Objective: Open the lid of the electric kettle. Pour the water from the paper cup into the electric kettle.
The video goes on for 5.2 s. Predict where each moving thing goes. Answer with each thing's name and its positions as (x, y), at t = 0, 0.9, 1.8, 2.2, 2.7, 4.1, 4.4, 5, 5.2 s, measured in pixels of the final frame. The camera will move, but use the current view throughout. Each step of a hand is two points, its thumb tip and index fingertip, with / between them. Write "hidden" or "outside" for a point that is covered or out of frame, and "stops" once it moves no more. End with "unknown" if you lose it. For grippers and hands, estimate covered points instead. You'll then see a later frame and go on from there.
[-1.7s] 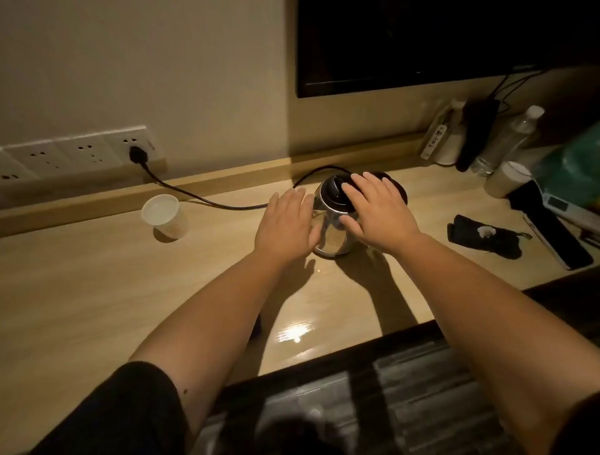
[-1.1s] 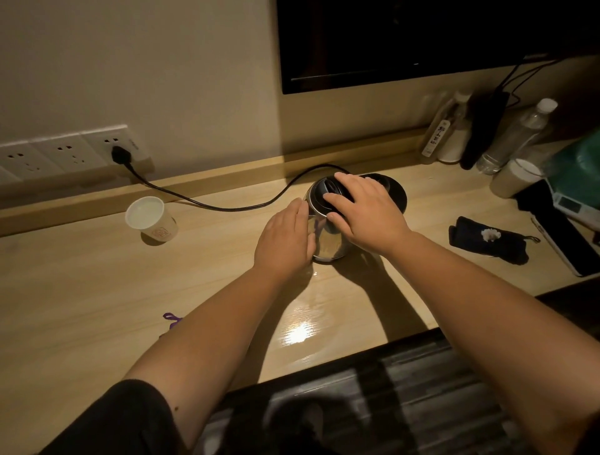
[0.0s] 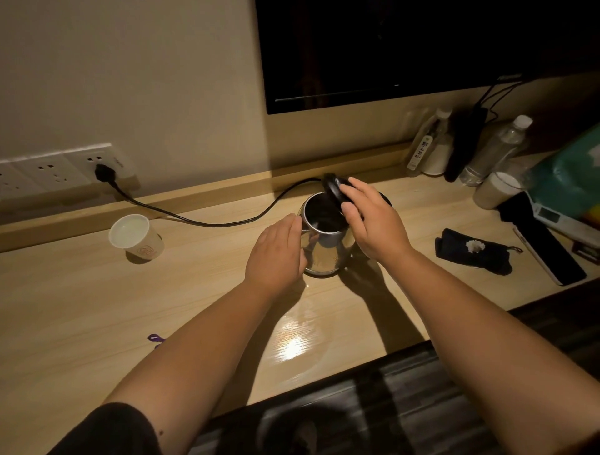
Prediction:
stainless steel electric kettle with black lid: (327, 234) (316, 234) stops
white paper cup: (136, 237) (136, 237) (136, 237) (136, 237) (136, 237) (131, 248) (168, 256) (256, 253) (266, 250)
left hand: (302, 248)/(299, 215) (286, 248)/(283, 214) (168, 293)/(143, 260) (129, 285)/(100, 259) (139, 258)/(107, 234) (147, 264)/(110, 235) (183, 274)/(150, 238) (274, 276)/(237, 235) (285, 273)/(247, 233)
right hand: (346, 201)/(341, 186) (379, 185)/(358, 200) (206, 280)/(210, 248) (161, 272)/(167, 242) (154, 254)/(163, 230) (181, 270)/(190, 242) (224, 286)/(233, 258) (339, 311)/(345, 296) (352, 309)/(359, 289)

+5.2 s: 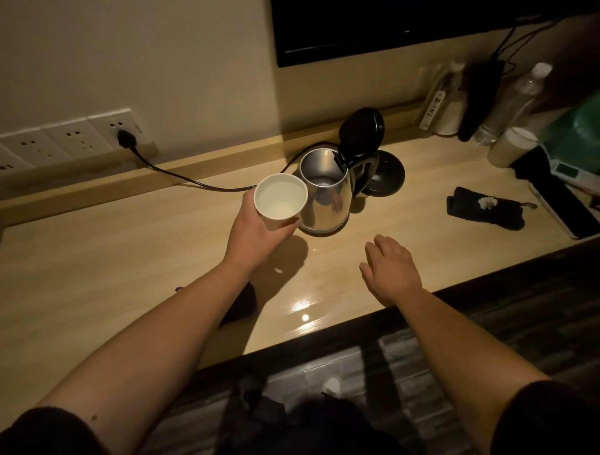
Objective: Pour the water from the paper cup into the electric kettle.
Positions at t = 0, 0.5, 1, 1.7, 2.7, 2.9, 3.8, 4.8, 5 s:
white paper cup: (280, 200) (283, 181) (283, 160) (287, 154) (291, 153) (294, 153) (296, 153) stops
left hand: (299, 220)/(262, 185) (302, 202)/(264, 165) (298, 182)/(268, 143) (296, 176)/(277, 136) (297, 176)/(284, 135) (298, 176)/(287, 134) (299, 179)/(293, 136) stops

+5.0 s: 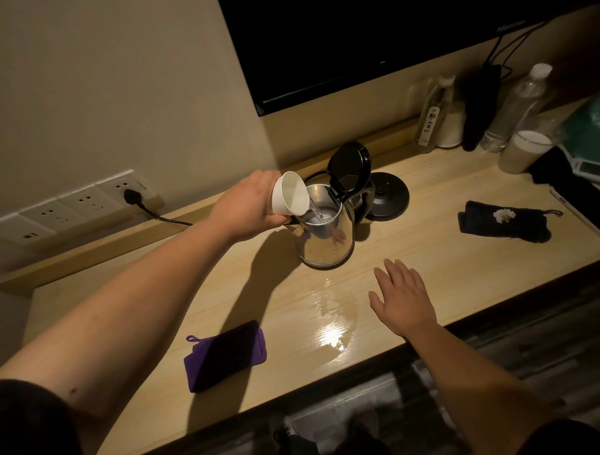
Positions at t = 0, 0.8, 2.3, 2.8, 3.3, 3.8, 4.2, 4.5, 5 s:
white paper cup: (289, 194) (289, 189) (295, 188) (300, 187) (301, 188) (255, 187) (190, 254) (157, 280) (143, 259)
left hand: (290, 220)/(283, 179) (287, 216)/(283, 173) (285, 210)/(292, 169) (284, 206)/(298, 164) (288, 209)/(302, 163) (271, 204)/(244, 170) (210, 264)/(175, 236) (178, 290)/(145, 263) (149, 275)/(134, 250)
right hand: (373, 289)/(379, 271) (373, 290)/(379, 271) (374, 290)/(379, 271) (374, 289)/(378, 268) (373, 289)/(378, 269) (367, 281)/(371, 264) (237, 242)/(234, 230) (172, 259)/(165, 250) (162, 249)/(150, 242)

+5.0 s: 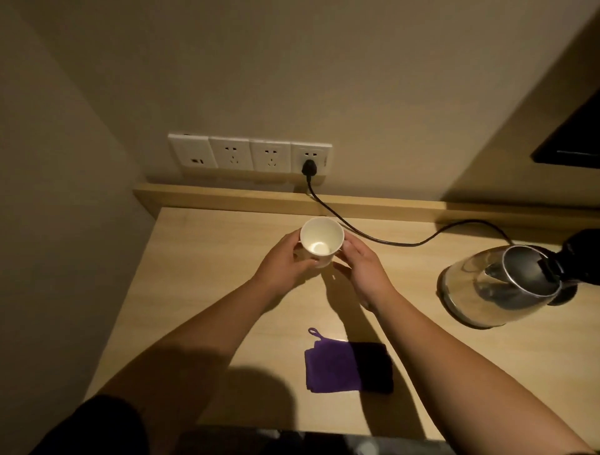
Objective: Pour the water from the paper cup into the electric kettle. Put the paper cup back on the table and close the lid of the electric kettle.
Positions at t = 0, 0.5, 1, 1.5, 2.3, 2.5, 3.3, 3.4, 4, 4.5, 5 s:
stainless steel electric kettle with black lid: (500, 286) (500, 286) (500, 286) (500, 286) (500, 286) (500, 286) (495, 284) (496, 285) (481, 281) (480, 282) (476, 285)
white paper cup: (322, 241) (318, 222) stops
left hand: (322, 259)/(310, 226) (317, 240)/(310, 214) (313, 241)/(297, 208) (298, 272)/(290, 245) (426, 324)/(411, 283) (479, 333)/(462, 291) (506, 294)/(499, 259) (501, 295)/(498, 259) (492, 297)/(495, 258) (490, 298)/(493, 259) (485, 300)/(490, 260)
right hand: (344, 240)/(334, 227) (333, 223)/(326, 214) (339, 222)/(331, 215) (343, 271)/(349, 250) (467, 345)/(471, 313) (532, 351)/(531, 316) outside outside (520, 284)/(516, 262) (520, 283)/(514, 262) (518, 288)/(514, 264)

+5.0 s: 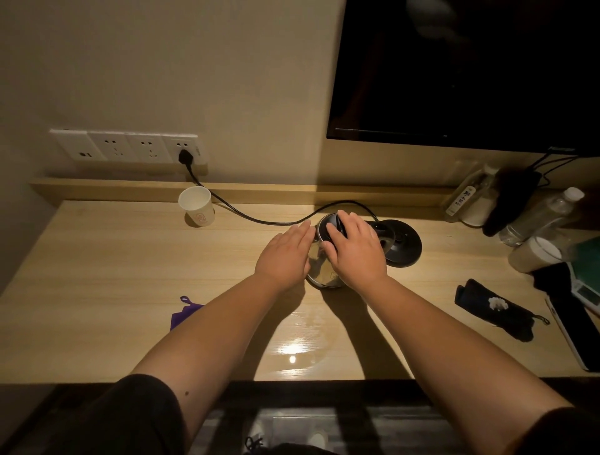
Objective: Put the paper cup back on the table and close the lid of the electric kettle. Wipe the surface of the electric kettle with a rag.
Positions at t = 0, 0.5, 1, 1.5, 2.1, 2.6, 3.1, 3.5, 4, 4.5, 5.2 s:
stainless steel electric kettle with black lid: (327, 250) (340, 249) (340, 249) (340, 249) (340, 249) (336, 252) (335, 254) (327, 259) (326, 258) (330, 257) (330, 256)
purple rag: (185, 315) (185, 315) (185, 315) (185, 339) (182, 294) (230, 255) (267, 230) (274, 235) (285, 217) (296, 215) (309, 215)
left hand: (309, 255)/(312, 222) (227, 313)/(223, 284) (217, 327)/(216, 299) (219, 352)/(218, 324) (213, 291)/(214, 277) (253, 257)/(252, 242) (272, 241)/(267, 222) (277, 246)/(272, 231) (296, 230)/(291, 211) (305, 228)/(305, 216) (324, 244)/(322, 226)
right hand: (325, 241)/(332, 224) (286, 296)/(284, 275) (227, 333)/(232, 315) (234, 350)/(241, 335) (285, 295)/(291, 285) (359, 224)/(387, 234) (339, 204)/(363, 193) (311, 212)/(319, 189) (322, 211)/(327, 187) (323, 209)/(326, 188) (329, 208)/(336, 188)

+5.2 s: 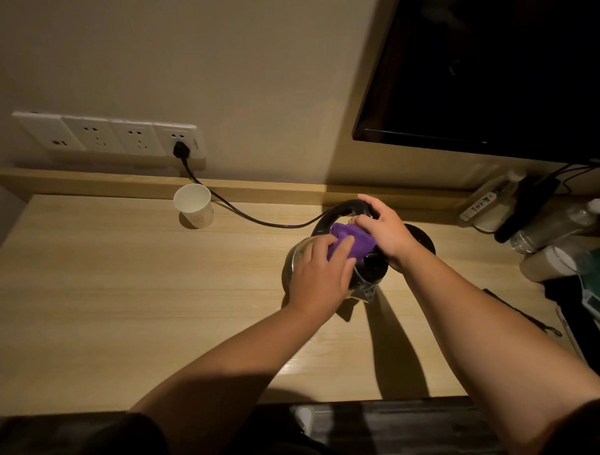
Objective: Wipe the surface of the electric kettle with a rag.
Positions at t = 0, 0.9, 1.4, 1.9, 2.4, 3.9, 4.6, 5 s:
stainless steel electric kettle with black lid: (343, 265) (337, 269) (333, 262) (330, 261) (329, 263) (325, 271) (326, 261) (327, 253)
purple rag: (350, 242) (342, 257) (326, 251) (288, 260) (312, 269) (280, 252) (281, 279) (290, 287)
left hand: (348, 261)/(344, 239) (337, 279)/(335, 254) (326, 268)/(320, 245) (287, 280)/(282, 256) (303, 302)/(312, 266) (277, 260)/(277, 245) (285, 298)/(278, 273) (285, 310)/(289, 280)
right hand: (350, 217)/(357, 194) (367, 229)/(373, 212) (366, 223)/(376, 212) (364, 225)/(373, 217) (362, 228)/(361, 225) (347, 224)/(353, 206) (361, 226)/(366, 218) (368, 226)/(366, 229)

